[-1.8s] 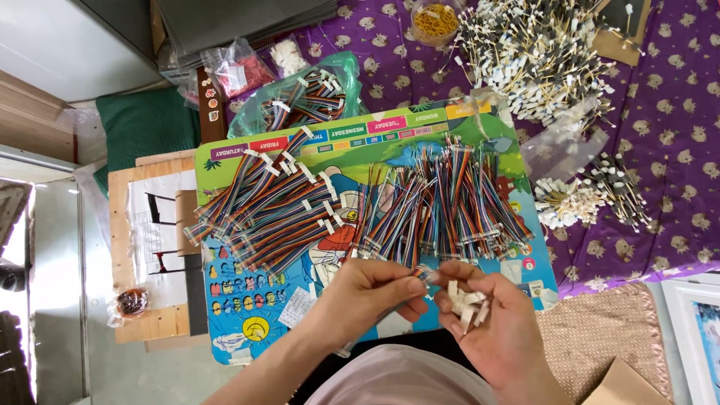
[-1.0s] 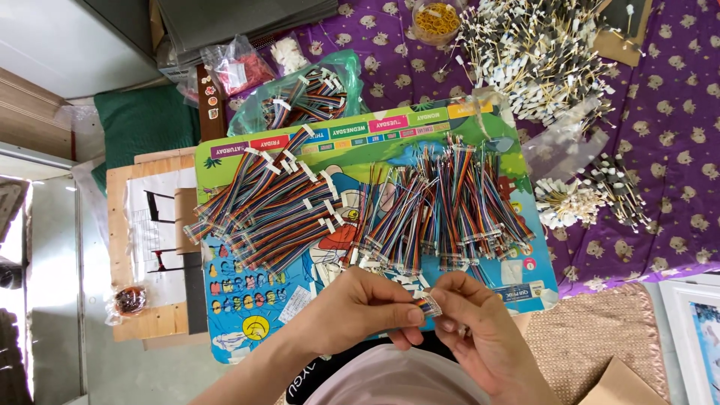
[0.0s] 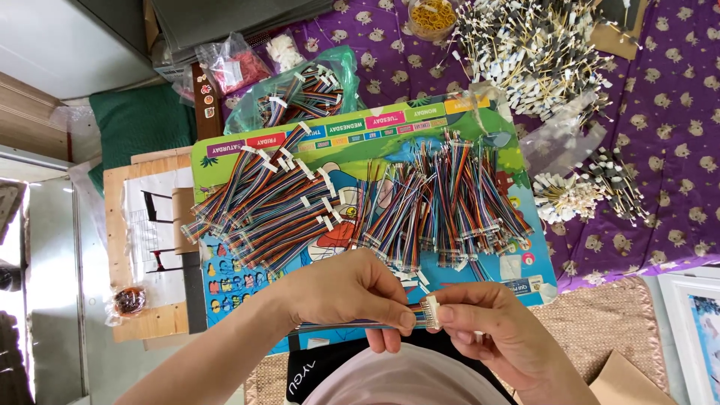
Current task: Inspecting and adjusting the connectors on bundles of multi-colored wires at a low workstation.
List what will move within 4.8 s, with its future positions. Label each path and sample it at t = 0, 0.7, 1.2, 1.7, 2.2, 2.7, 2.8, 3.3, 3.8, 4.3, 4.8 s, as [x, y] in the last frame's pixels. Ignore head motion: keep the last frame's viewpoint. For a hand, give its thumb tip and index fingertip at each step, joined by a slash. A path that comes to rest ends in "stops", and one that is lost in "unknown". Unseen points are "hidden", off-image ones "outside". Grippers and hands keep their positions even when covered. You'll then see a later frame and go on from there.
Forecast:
multi-colored wire bundle: [362, 324] [372, 321] [412, 300] [409, 306] [399, 293] [276, 218] [284, 225] [284, 225] hidden hidden hidden
multi-colored wire bundle: hidden hidden hidden hidden hidden hidden [469, 201] [465, 203] [470, 254] [455, 248] [438, 239]
handful of white plastic connectors: [477, 334] [475, 317] [473, 308] [469, 313] hidden hidden hidden hidden hidden [488, 335] hidden
left hand: [413, 323]/[404, 339] [415, 323]/[401, 337] [418, 313]/[404, 330] [408, 311]/[395, 336] [409, 299]/[381, 307] [338, 218]/[324, 186] [378, 232]/[376, 213] [408, 261]/[408, 262] [436, 241]/[453, 241] [447, 286]/[471, 278] [451, 300]/[461, 302]
right hand: [440, 316]/[430, 304] [436, 319]/[428, 317] [431, 305]/[427, 298] [426, 312]/[423, 308] [426, 299]/[423, 286] [467, 264]/[465, 268] [464, 250]/[475, 240] [461, 231]/[469, 236] [484, 287]/[490, 303] [461, 299]/[447, 316] [440, 302]/[439, 333]

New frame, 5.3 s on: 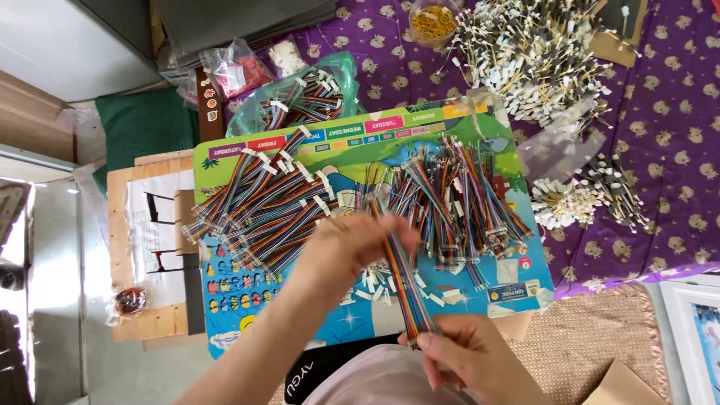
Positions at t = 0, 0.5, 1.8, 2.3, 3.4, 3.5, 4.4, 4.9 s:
multi-colored wire bundle: [402, 276] [396, 327] [389, 334] [384, 332] [386, 337] [386, 336] [384, 346] [391, 334]
handful of white plastic connectors: hidden hidden [470, 330] [466, 332] [469, 338] [468, 337] [462, 343] [461, 338]
left hand: [392, 220]/[409, 231] [445, 297]/[422, 321] [426, 306]/[432, 311] [428, 304]/[425, 314] [427, 308]/[428, 315] [427, 307]/[428, 317] [429, 310]/[435, 324] [426, 304]/[434, 313]
right hand: [418, 337]/[400, 346] [441, 268]/[434, 290] [443, 274]/[452, 326] [441, 277]/[453, 331] [447, 286]/[457, 339] [448, 285]/[455, 327] [441, 288]/[412, 297] [448, 273]/[447, 332]

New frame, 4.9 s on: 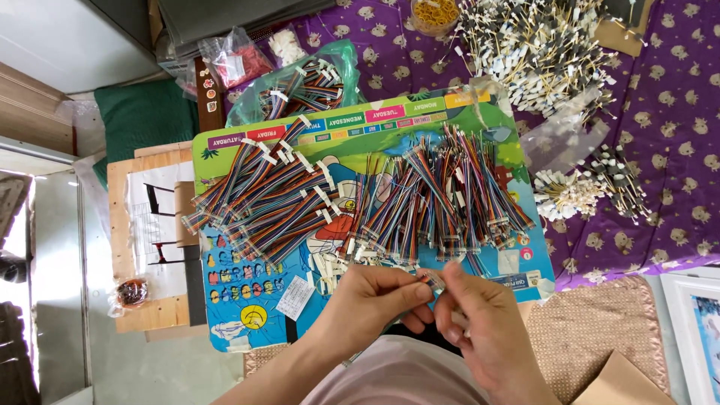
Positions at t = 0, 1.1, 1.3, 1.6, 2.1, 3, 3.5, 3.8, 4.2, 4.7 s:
multi-colored wire bundle: [391, 321] [416, 302] [419, 302] [417, 307] [365, 321] [362, 318] [383, 318] [398, 290] [396, 288] [280, 221]
handful of white plastic connectors: [462, 325] [463, 331] [463, 332] [472, 335] [476, 333] [473, 306] [463, 312] [469, 300] [456, 300] hidden
left hand: [428, 291]/[435, 301] [424, 313]/[430, 322] [425, 311]/[434, 318] [424, 313]/[429, 326] [417, 317]/[414, 330] [415, 311]/[403, 327] [409, 309]/[398, 330] [415, 300]/[396, 319] [406, 297]/[387, 313] [348, 211]/[346, 189]
right hand: [450, 262]/[448, 319] [434, 302]/[421, 292] [434, 298]/[428, 285] [434, 311]/[421, 294] [438, 312]/[429, 298] [431, 302]/[425, 295] [420, 311]/[417, 310] [426, 297]/[425, 292] [418, 293]/[418, 287] [444, 216]/[460, 209]

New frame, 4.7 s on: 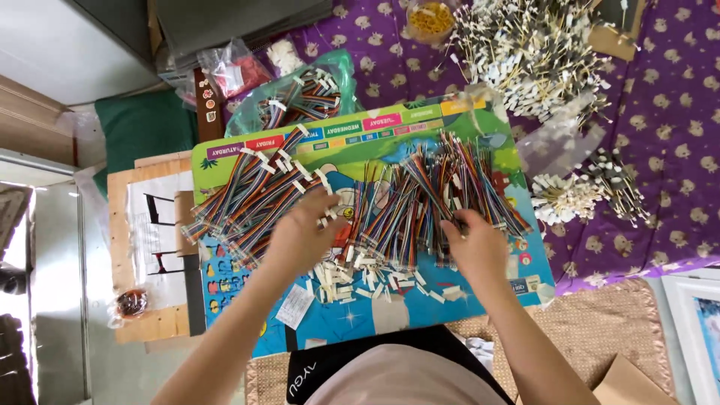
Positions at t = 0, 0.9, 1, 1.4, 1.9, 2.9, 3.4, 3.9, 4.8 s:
multi-colored wire bundle: [432, 190] [406, 210] [400, 220] [392, 242] [379, 320] [380, 334] [385, 335] [401, 315] [386, 318]
handful of white plastic connectors: hidden hidden hidden hidden hidden hidden hidden [443, 313] [425, 297]
left hand: [343, 219]/[341, 197] [419, 255]/[409, 247] [421, 279]/[435, 258] [415, 258]/[383, 291] [409, 267]/[414, 288] [417, 303]/[414, 315] [425, 302]/[430, 315] [412, 320]/[416, 333] [398, 317]/[410, 314]
right hand: [440, 222]/[455, 214] [419, 279]/[416, 304] [424, 283]/[411, 285] [419, 294]/[419, 315] [439, 285]/[432, 296] [430, 271]/[414, 290] [428, 281]/[423, 283] [425, 288]/[415, 268] [414, 282]/[409, 262]

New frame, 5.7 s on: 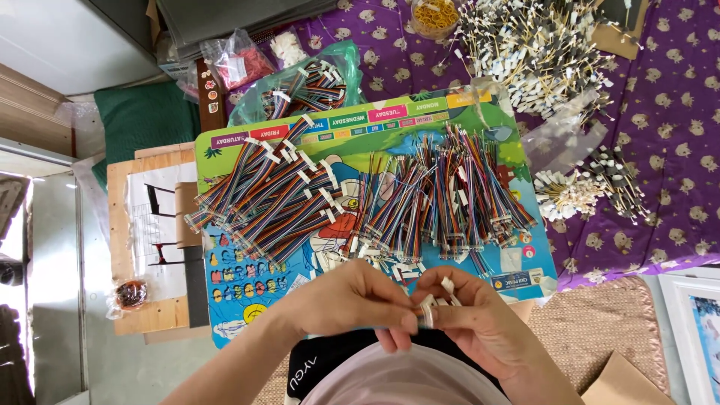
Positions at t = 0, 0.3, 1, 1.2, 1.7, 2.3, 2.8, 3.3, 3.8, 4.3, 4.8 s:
multi-colored wire bundle: [414, 317] [413, 320] [360, 320] [360, 318] [360, 319] [359, 323] [359, 324] [360, 325] [364, 324] [367, 325] [413, 305]
handful of white plastic connectors: [447, 292] [441, 299] [460, 326] [458, 323] [454, 307] [454, 313] [453, 315] [454, 315] [455, 311] [462, 312] [461, 310]
left hand: [413, 323]/[417, 332] [413, 326]/[417, 335] [411, 318]/[407, 329] [408, 316]/[404, 328] [407, 319]/[404, 332] [405, 324]/[400, 338] [406, 326]/[401, 340] [408, 328]/[401, 340] [412, 326]/[400, 336] [413, 321]/[397, 333] [414, 312]/[392, 330]
right hand: [424, 314]/[422, 287] [421, 315]/[407, 285] [432, 306]/[424, 293] [431, 311]/[423, 300] [430, 312]/[420, 305] [431, 319]/[421, 304] [431, 321]/[423, 308] [432, 323]/[428, 315] [433, 318]/[425, 306] [428, 316]/[426, 308] [427, 311]/[430, 303]

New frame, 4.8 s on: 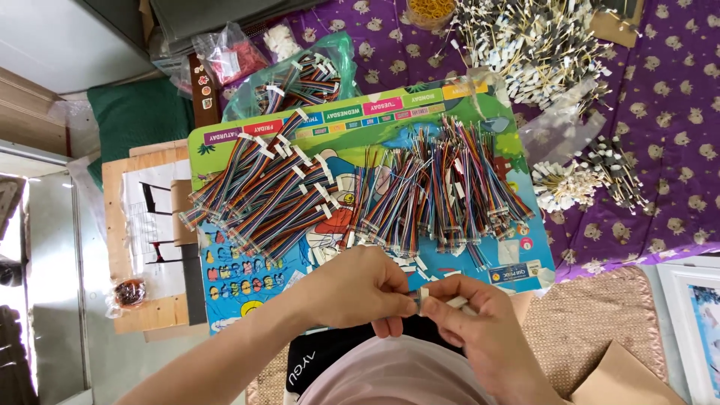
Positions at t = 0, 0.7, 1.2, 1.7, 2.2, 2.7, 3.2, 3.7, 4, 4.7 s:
multi-colored wire bundle: [409, 300] [399, 291] [348, 285] [278, 224] [289, 221] stops
multi-colored wire bundle: hidden [492, 182] [492, 182] [493, 184] [498, 182] [453, 182] [413, 219] [412, 259] [407, 298] [392, 291]
handful of white plastic connectors: [459, 304] [457, 297] [489, 254] [513, 221] hidden hidden hidden hidden hidden hidden
left hand: [411, 307]/[390, 325] [413, 301]/[393, 320] [378, 281]/[389, 284] [364, 218]/[362, 195] [403, 240]/[406, 232] [449, 247]/[459, 256] [415, 203]/[426, 208] [416, 206]/[426, 228] [447, 273]/[434, 290] [433, 269]/[419, 288]
right hand: [425, 306]/[428, 297] [426, 297]/[427, 289] [408, 284]/[404, 282] [493, 207]/[504, 205] [496, 211]/[504, 216] [449, 257]/[449, 279] [433, 283]/[427, 297] [426, 303]/[416, 307] [448, 242]/[435, 251] [436, 246]/[445, 275]

